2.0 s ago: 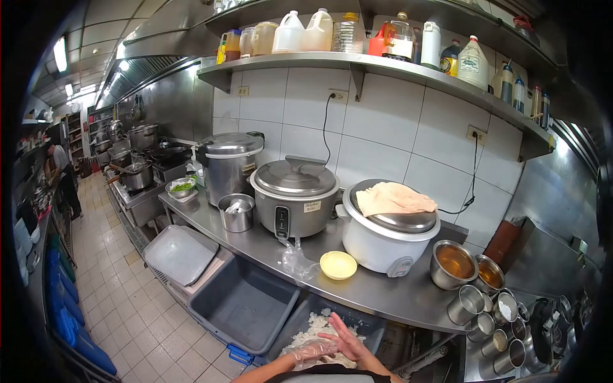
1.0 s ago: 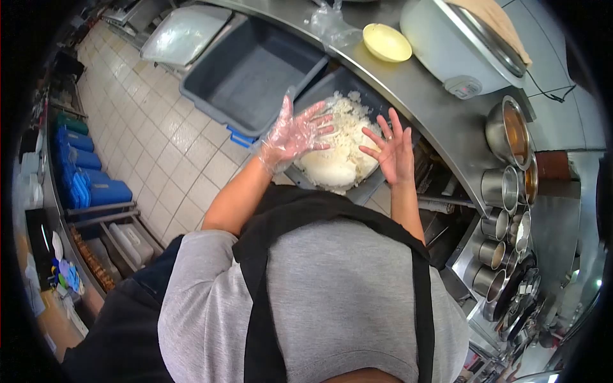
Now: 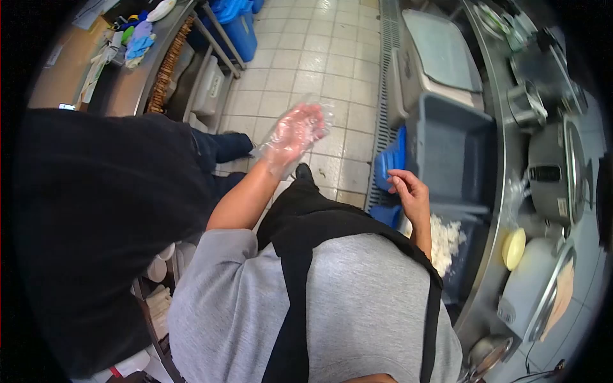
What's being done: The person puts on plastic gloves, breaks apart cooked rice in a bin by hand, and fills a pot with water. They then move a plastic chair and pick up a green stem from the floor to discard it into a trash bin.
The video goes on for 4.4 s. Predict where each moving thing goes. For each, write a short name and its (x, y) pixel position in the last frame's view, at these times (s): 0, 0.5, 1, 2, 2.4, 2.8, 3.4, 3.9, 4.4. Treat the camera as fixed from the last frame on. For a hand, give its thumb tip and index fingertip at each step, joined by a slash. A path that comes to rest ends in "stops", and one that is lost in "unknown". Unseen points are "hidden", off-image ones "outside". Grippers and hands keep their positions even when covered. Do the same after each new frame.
clear plastic glove: hidden hidden hidden hidden hidden hidden (206, 37) (204, 35) (229, 27)
left hand: (300, 106)/(314, 109) (162, 52)/(170, 48) (142, 69)/(138, 68) (144, 54)/(139, 60) (174, 43)/(171, 43) (197, 52)/(197, 55) (216, 54)/(217, 58) (221, 58)/(223, 58) (215, 55)/(219, 57)
right hand: (394, 178)/(390, 172) (290, 87)/(288, 86) (221, 52)/(221, 54) (201, 53)/(200, 55) (207, 42)/(209, 45) (202, 37)/(205, 37) (211, 35)/(215, 35) (207, 31)/(208, 29) (246, 6)/(240, 10)

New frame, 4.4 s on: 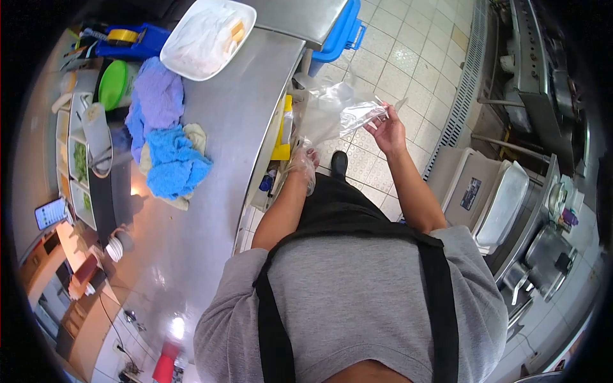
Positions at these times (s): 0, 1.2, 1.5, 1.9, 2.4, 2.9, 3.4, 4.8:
clear plastic glove: (340, 110) (314, 149) (321, 177) (314, 177) (307, 172) (315, 171) (322, 170) (440, 236)
left hand: (302, 141)/(307, 145) (312, 173)/(315, 166) (316, 187)/(314, 182) (307, 179)/(305, 173) (291, 156)/(280, 133) (289, 156)/(282, 136) (309, 168)/(309, 162) (422, 221)/(426, 208)
right hand: (390, 106)/(377, 103) (307, 128)/(311, 128) (290, 137)/(293, 131) (284, 151)/(288, 135) (291, 150)/(294, 142) (296, 135)/(291, 124) (288, 141)/(288, 135) (450, 246)/(448, 238)

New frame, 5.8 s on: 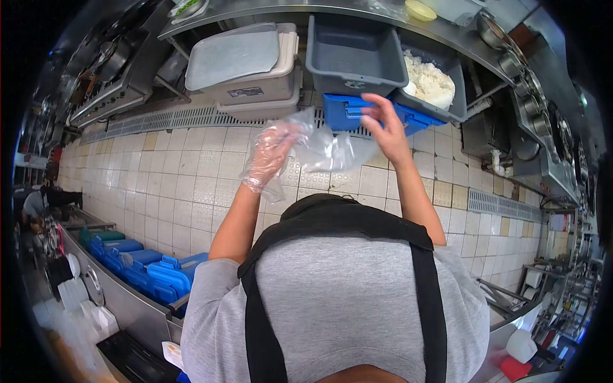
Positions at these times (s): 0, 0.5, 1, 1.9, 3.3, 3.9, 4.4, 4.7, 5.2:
clear plastic glove: (330, 148) (323, 140) (322, 152) (327, 160) (366, 144) (409, 157) (467, 175) (479, 192) (495, 166)
left hand: (293, 133)/(296, 129) (278, 119)/(279, 116) (323, 147)/(322, 147) (331, 151)/(328, 153) (371, 195)/(376, 184) (413, 197)/(416, 193) (448, 197)/(451, 191) (470, 164)/(466, 160) (483, 133)/(480, 136)
right hand: (368, 117)/(370, 103) (337, 122)/(343, 125) (319, 149)/(322, 145) (335, 154)/(336, 160) (389, 135)/(365, 125) (412, 140)/(403, 129) (476, 167)/(472, 154) (501, 193)/(492, 174) (516, 173)/(507, 156)

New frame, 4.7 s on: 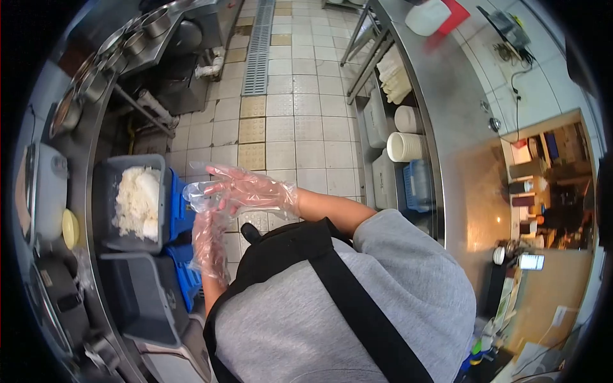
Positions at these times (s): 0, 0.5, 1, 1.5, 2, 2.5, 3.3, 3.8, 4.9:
clear plastic glove: (239, 190) (198, 170) (147, 171) (114, 161) (103, 159) (106, 178) hidden hidden hidden
left hand: (208, 211)/(204, 205) (163, 185)/(168, 182) (176, 201)/(175, 196) (136, 170)/(140, 173) (122, 151)/(128, 159) (113, 164)/(106, 161) (126, 228)/(136, 225) (137, 232)/(143, 229) (116, 221)/(123, 228)
right hand: (232, 171)/(209, 172) (194, 145)/(178, 146) (143, 139)/(138, 144) (101, 144)/(108, 151) (92, 162)/(92, 161) (111, 198)/(99, 190) (114, 222)/(110, 225) (135, 222)/(135, 231) (111, 205)/(110, 202)

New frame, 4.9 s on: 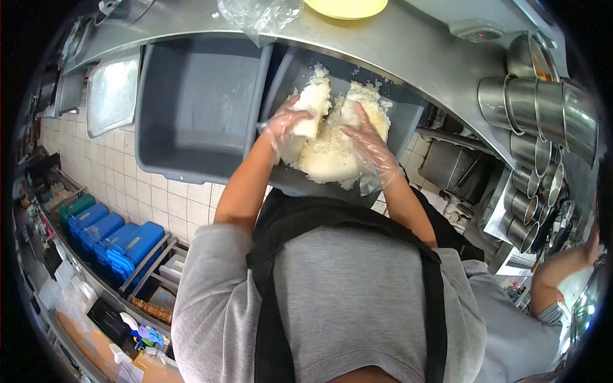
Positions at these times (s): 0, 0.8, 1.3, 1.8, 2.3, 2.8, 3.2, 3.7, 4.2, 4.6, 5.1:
cooked white rice: (335, 134) (341, 133) (348, 136) (347, 146) (354, 138) (344, 145) (351, 141) (344, 147) (348, 142) (344, 151) (349, 157)
left hand: (315, 115)/(307, 99) (335, 115)/(336, 114) (353, 124)/(349, 122) (336, 112)/(336, 111) (353, 128)/(352, 121) (329, 116)/(330, 117) (343, 130)/(342, 128) (328, 124)/(328, 127) (342, 139)/(338, 137) (327, 108)/(324, 105) (331, 129)/(325, 116)
right hand: (341, 129)/(353, 105) (340, 118)/(350, 107) (336, 136)/(340, 113) (356, 118)/(359, 108) (330, 144)/(333, 121) (356, 126)/(360, 110) (329, 159)/(341, 118) (342, 133)/(350, 108) (340, 141)/(343, 123) (348, 129)/(356, 100) (375, 130)/(367, 111)

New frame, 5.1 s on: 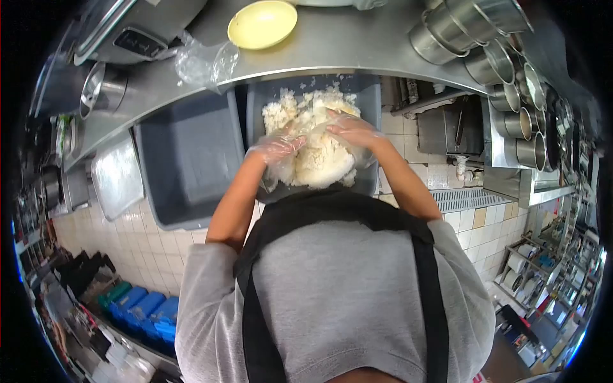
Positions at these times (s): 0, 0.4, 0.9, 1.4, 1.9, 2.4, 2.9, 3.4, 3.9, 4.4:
cooked white rice: (314, 142) (305, 159) (392, 229) (385, 208) (495, 248) hidden hidden hidden hidden hidden
left hand: (302, 134)/(298, 128) (311, 142)/(306, 122) (386, 167)/(385, 140) (365, 166)/(361, 148) (505, 281)/(513, 261) (513, 283)/(513, 282) (532, 279)/(532, 277) (564, 255)/(563, 255) (569, 248)/(568, 242) (572, 220)/(571, 219)
right hand: (336, 117)/(326, 107) (386, 122)/(360, 108) (457, 192)/(432, 150) (495, 297)/(498, 265) (534, 279)/(537, 265) (533, 295)/(536, 283) (552, 282)/(554, 271) (563, 274)/(565, 262) (575, 252)/(575, 240) (584, 210)/(583, 199)

